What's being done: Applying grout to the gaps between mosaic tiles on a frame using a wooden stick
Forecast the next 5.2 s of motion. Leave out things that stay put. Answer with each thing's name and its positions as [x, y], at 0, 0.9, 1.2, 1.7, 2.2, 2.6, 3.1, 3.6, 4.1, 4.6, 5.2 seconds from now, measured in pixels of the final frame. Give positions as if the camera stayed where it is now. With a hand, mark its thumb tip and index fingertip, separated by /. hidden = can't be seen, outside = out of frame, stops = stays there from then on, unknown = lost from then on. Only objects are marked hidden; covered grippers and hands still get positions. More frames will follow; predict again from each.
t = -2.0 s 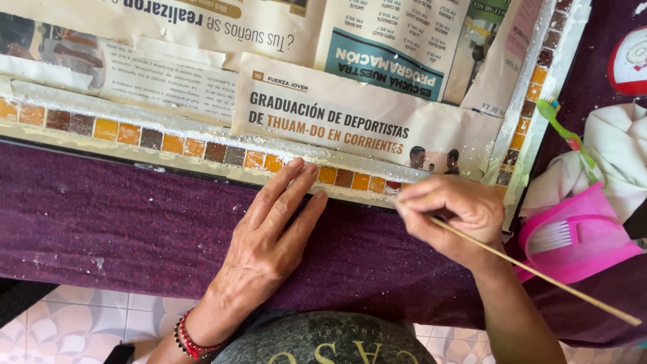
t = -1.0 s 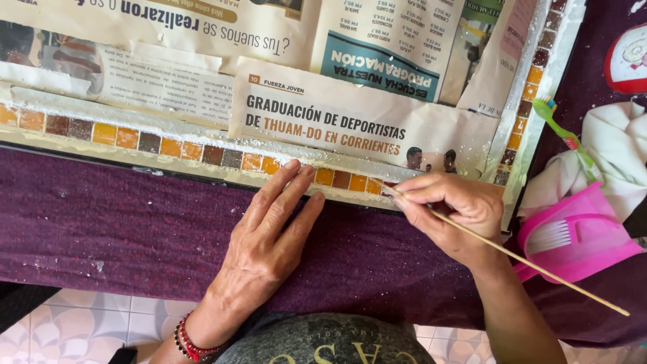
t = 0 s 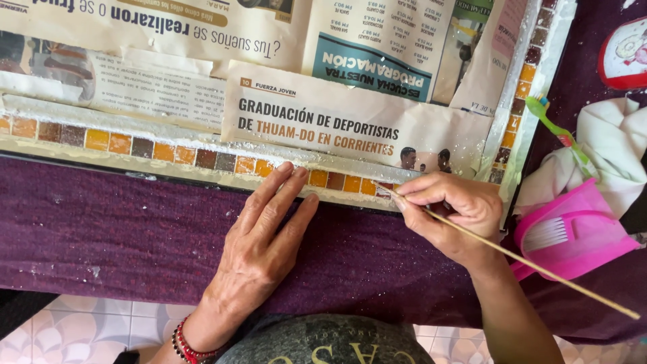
long thin wooden stick: [508, 253] [530, 263] [529, 259] [530, 257] [531, 257] [532, 261] [529, 258] [536, 257] [537, 259] [536, 256] [512, 258]
right hand: [393, 203]/[405, 207] [403, 211]/[413, 214] [402, 208]/[413, 212] [403, 209]/[412, 210] [401, 207]/[412, 211] [403, 209]/[413, 213] [406, 205]/[419, 210] [409, 207]/[420, 213] [415, 208]/[423, 214] [412, 203]/[422, 209] [402, 201]/[416, 208]

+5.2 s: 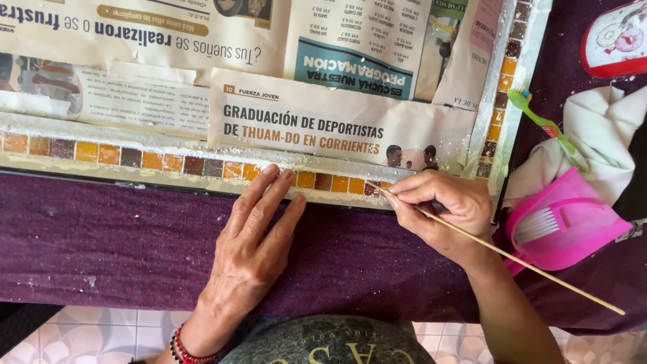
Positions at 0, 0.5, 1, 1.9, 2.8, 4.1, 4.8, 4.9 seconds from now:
long thin wooden stick: [497, 250] [492, 254] [508, 262] [528, 262] [521, 258] [519, 234] [540, 254] [533, 253]
left hand: [279, 219]/[300, 199] [278, 220]/[301, 199] [279, 219]/[301, 198] [279, 219]/[302, 199] [280, 219]/[302, 198] [327, 230]/[346, 204] [351, 236]/[371, 209] [351, 236]/[371, 209]
right hand: [389, 198]/[402, 205] [386, 199]/[399, 206] [395, 198]/[413, 209] [402, 204]/[416, 214] [398, 201]/[414, 212] [400, 202]/[410, 207] [412, 206]/[422, 211] [408, 203]/[420, 206]

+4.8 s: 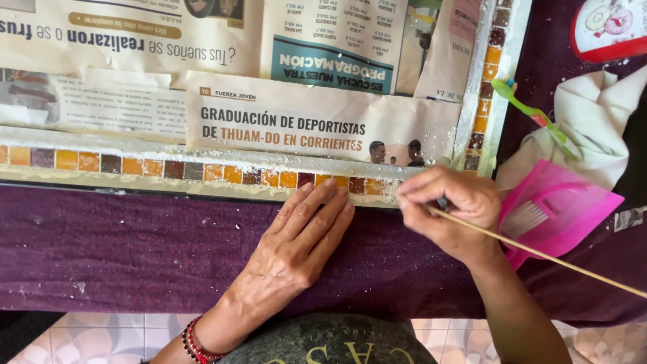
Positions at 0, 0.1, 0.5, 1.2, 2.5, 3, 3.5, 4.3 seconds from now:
right hand: [396, 203]/[405, 207] [392, 200]/[403, 202] [392, 200]/[403, 205] [392, 203]/[403, 205] [401, 202]/[413, 209] [396, 200]/[408, 206] [391, 201]/[405, 206] [410, 203]/[422, 204]

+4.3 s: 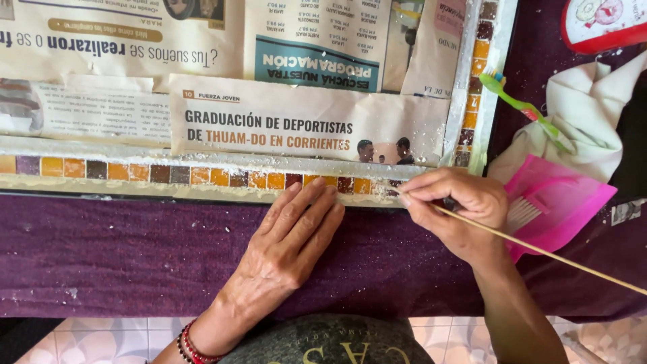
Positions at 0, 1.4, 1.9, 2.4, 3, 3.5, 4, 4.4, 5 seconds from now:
long thin wooden stick: [524, 244] [531, 250] [533, 247] [537, 246] [543, 256] [410, 288] [421, 294] [447, 293] [537, 227]
left hand: [322, 234]/[343, 207] [320, 234]/[343, 208] [321, 233]/[344, 208] [320, 233]/[343, 208] [319, 232]/[344, 208] [319, 235]/[342, 208] [320, 236]/[341, 209] [320, 236]/[342, 209] [345, 241]/[368, 219]
right hand: [399, 201]/[410, 202] [405, 202]/[415, 203] [412, 201]/[422, 205] [411, 199]/[423, 205] [418, 198]/[429, 198] [366, 254]/[400, 235] [370, 257]/[403, 240] [408, 252]/[430, 231] [422, 205]/[422, 199]

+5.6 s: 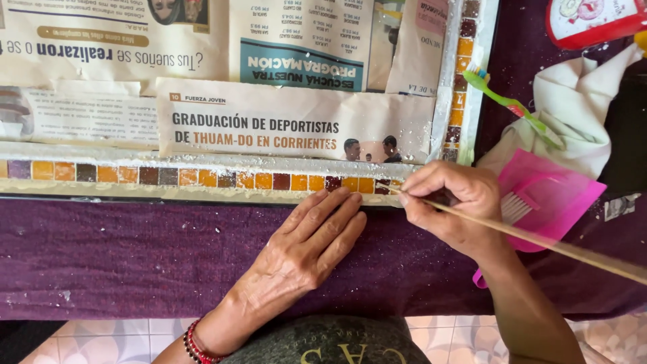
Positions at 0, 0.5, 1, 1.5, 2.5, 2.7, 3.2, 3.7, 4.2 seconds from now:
right hand: [400, 197]/[410, 196] [397, 197]/[410, 203] [396, 196]/[409, 199] [396, 199]/[403, 201] [388, 202]/[396, 203] [386, 201]/[396, 202] [403, 196]/[416, 200] [402, 200]/[415, 203] [398, 198]/[410, 200]

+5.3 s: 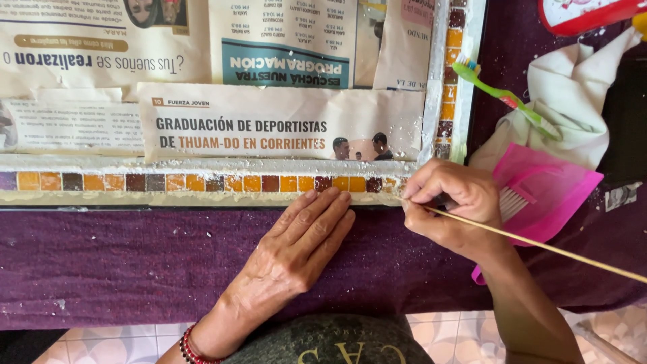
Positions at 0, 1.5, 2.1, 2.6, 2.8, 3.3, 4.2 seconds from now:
long thin wooden stick: [528, 241] [535, 226] [542, 231] [547, 235] [546, 237] [542, 233] [530, 223]
right hand: [406, 198]/[416, 207] [412, 199]/[424, 203] [413, 197]/[428, 201] [419, 199]/[437, 206] [423, 198]/[439, 207] [419, 203]/[432, 208] [410, 200]/[426, 202]

